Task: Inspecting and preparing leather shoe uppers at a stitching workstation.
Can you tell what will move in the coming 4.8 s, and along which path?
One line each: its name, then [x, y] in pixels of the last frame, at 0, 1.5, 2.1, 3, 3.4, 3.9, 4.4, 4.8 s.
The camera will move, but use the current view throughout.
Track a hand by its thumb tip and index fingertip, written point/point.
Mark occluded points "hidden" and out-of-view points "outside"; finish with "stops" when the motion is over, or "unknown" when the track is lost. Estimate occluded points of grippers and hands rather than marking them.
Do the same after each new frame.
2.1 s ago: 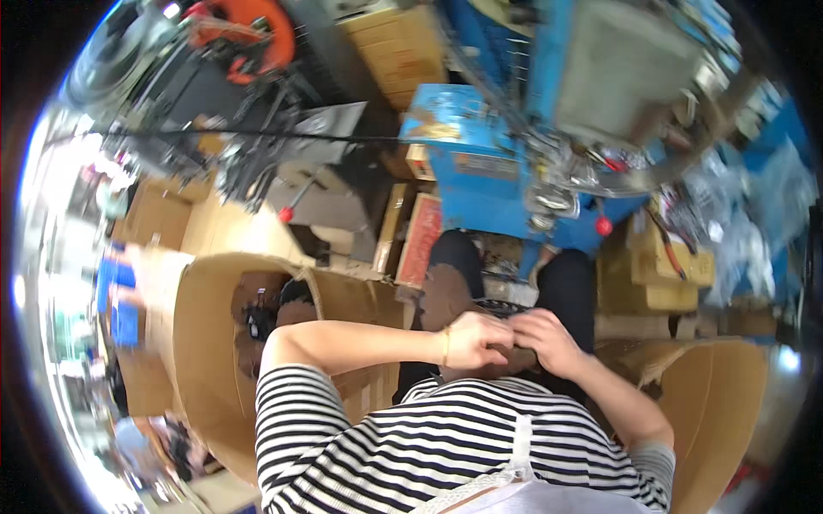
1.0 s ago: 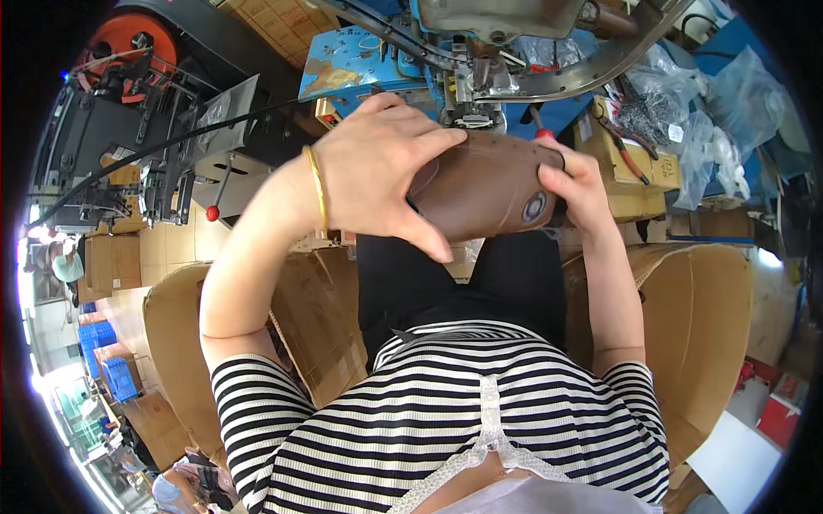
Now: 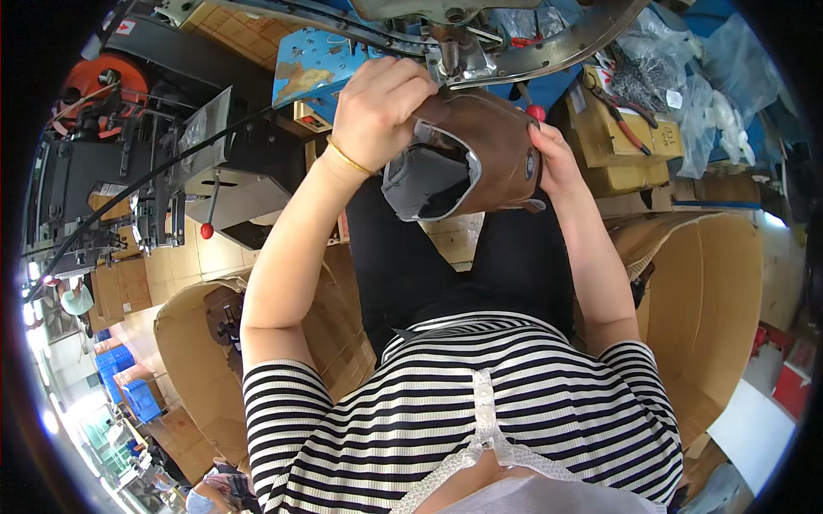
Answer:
brown leather boot upper with round badge: [471, 154] [468, 153] [465, 152] [454, 154] [442, 191] [428, 224] [441, 157] [444, 162]
left hand: [413, 104]/[429, 92] [386, 125]/[404, 110] [389, 132]/[402, 115] [389, 137]/[394, 119] [358, 154]/[388, 133] [446, 193]/[443, 179] [439, 87]/[414, 69] [435, 95]/[416, 87]
right hand: [534, 125]/[506, 115] [511, 105]/[499, 104] [502, 106]/[496, 109] [486, 101]/[484, 106] [492, 152]/[500, 143] [498, 229]/[488, 169] [491, 141]/[497, 110] [491, 142]/[492, 115]

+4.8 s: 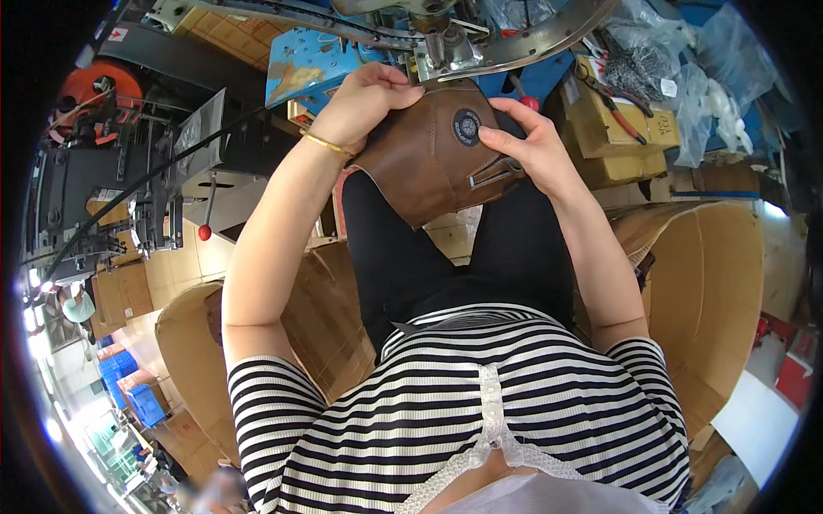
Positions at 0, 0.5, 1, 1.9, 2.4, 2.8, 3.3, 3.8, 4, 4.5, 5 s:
brown leather boot upper with round badge: [433, 154] [425, 152] [418, 162] [389, 227] [381, 232] [375, 224] [243, 367] hidden hidden hidden hidden
brown leather boot upper with round badge: hidden hidden hidden hidden hidden hidden hidden [589, 313] [589, 313] [572, 304] [607, 276]
left hand: [424, 89]/[404, 81] [416, 85]/[395, 81] [424, 88]/[410, 92] [347, 269]/[353, 258] [362, 278]/[363, 268] [361, 284]/[360, 271] [295, 304]/[304, 274] [549, 240]/[554, 226] [612, 267]/[616, 240] [604, 276]/[624, 235] [612, 281]/[628, 236]
right hand: [481, 133]/[482, 106] [472, 134]/[479, 100] [461, 133]/[467, 111] [376, 310]/[361, 283] [373, 311]/[355, 290] [366, 343]/[344, 322] [439, 283]/[434, 278] [640, 321]/[644, 314] [612, 332]/[609, 334] [578, 314]/[573, 315] [607, 293]/[606, 292]

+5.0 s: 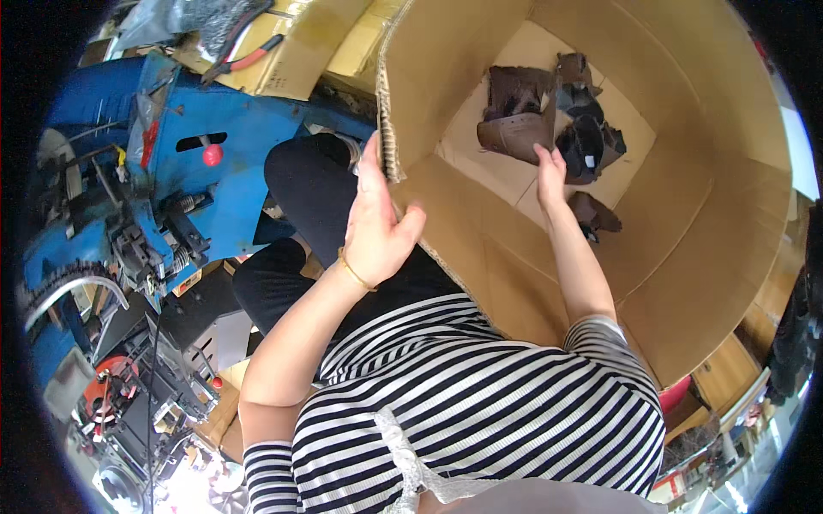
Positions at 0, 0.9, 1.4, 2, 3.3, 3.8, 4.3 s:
brown leather boot upper with round badge: [518, 132] [234, 297] [229, 315] [209, 289] [202, 272] [201, 268] [197, 274]
left hand: [416, 200]/[375, 133] [226, 368]/[219, 343] [220, 359]/[209, 336] [171, 318]/[181, 314] [150, 296]/[167, 294] [151, 293]/[167, 287] [150, 284]/[155, 280]
right hand: [538, 148]/[538, 147] [227, 247]/[225, 245] [245, 281]/[240, 291] [207, 275]/[200, 286] [174, 256]/[171, 267] [164, 265]/[167, 261] [160, 267]/[161, 270]

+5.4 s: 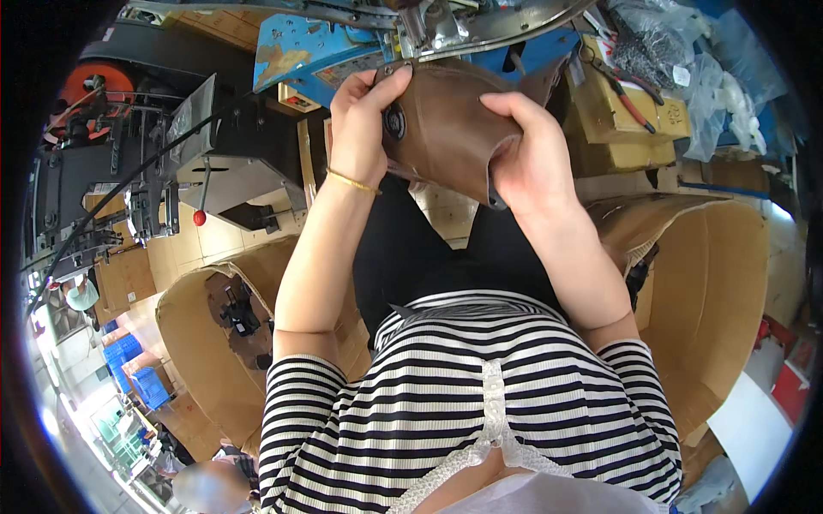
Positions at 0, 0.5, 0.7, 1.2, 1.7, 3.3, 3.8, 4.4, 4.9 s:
brown leather boot upper with round badge: [450, 128] [443, 129] [443, 127] [436, 126] [436, 124] [432, 107] [435, 122] [412, 113] [407, 111]
left hand: [401, 73]/[394, 74] [404, 73]/[395, 78] [407, 72]/[394, 78] [399, 73]/[391, 74] [407, 73]/[388, 76] [405, 71]/[407, 70] [415, 85]/[407, 84] [401, 64]/[405, 63] [402, 58]/[401, 56]
right hand: [490, 95]/[478, 93] [481, 99]/[472, 94] [482, 100]/[475, 97] [466, 102]/[461, 95] [460, 96]/[454, 87] [420, 104]/[423, 85] [439, 125]/[431, 106] [399, 98]/[396, 79] [397, 95]/[396, 79]

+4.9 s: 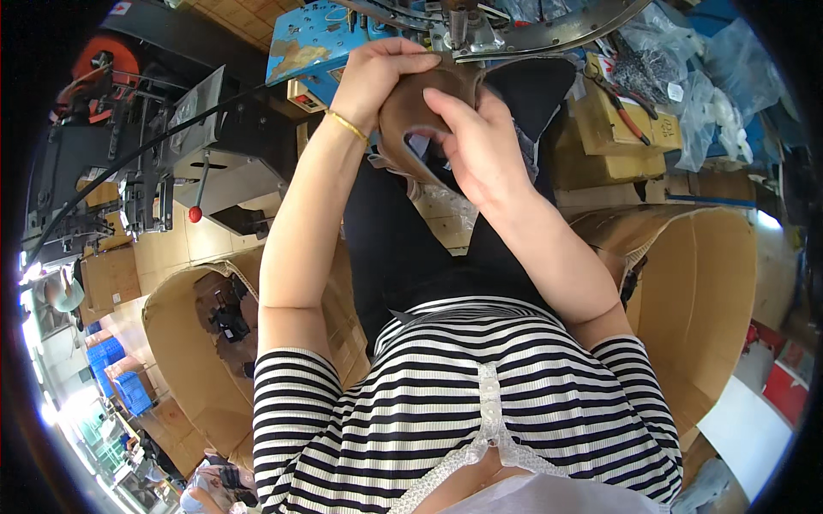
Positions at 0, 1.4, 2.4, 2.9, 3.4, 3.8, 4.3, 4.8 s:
brown leather boot upper with round badge: [435, 109] [410, 225] [391, 263] [407, 263] [408, 260] [413, 257] [443, 243] [474, 182]
left hand: [431, 59]/[430, 58] [399, 198]/[391, 192] [411, 287]/[411, 269] [416, 279]/[408, 270] [419, 276]/[411, 267] [412, 272]/[402, 255] [435, 238]/[419, 212] [385, 170]/[409, 139]
right hand: [433, 91]/[429, 77] [405, 273]/[392, 244] [422, 255]/[407, 251] [470, 303]/[442, 272] [447, 293]/[432, 258] [448, 295]/[435, 252] [473, 248]/[464, 219] [516, 181]/[504, 161]

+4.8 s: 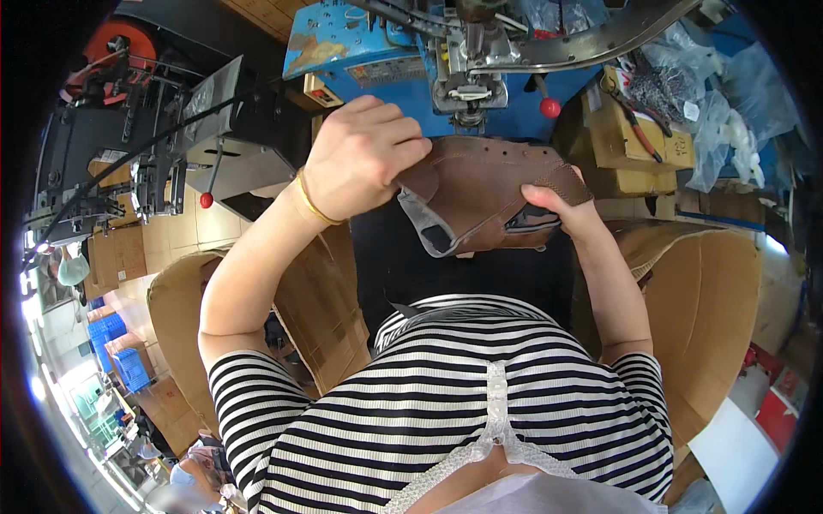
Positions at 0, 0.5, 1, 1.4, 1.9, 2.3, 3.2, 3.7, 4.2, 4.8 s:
brown leather boot upper with round badge: [482, 190] [493, 142] [491, 145] [489, 144] [478, 142] [476, 140] [460, 132] [462, 139] [455, 135] [436, 177]
left hand: [394, 174]/[420, 144] [418, 81]/[443, 56] [427, 82]/[437, 70] [423, 82]/[433, 69] [404, 88]/[420, 75] [401, 88]/[411, 70] [389, 96]/[394, 78] [404, 107]/[396, 87] [390, 102]/[391, 80] [459, 154]/[455, 136]
right hand: [524, 192]/[514, 170] [551, 132]/[532, 116] [548, 126]/[527, 117] [540, 132]/[529, 117] [527, 123]/[519, 111] [527, 114]/[520, 100] [506, 100]/[501, 91] [501, 95]/[497, 89] [500, 101]/[494, 88] [500, 164]/[510, 117]

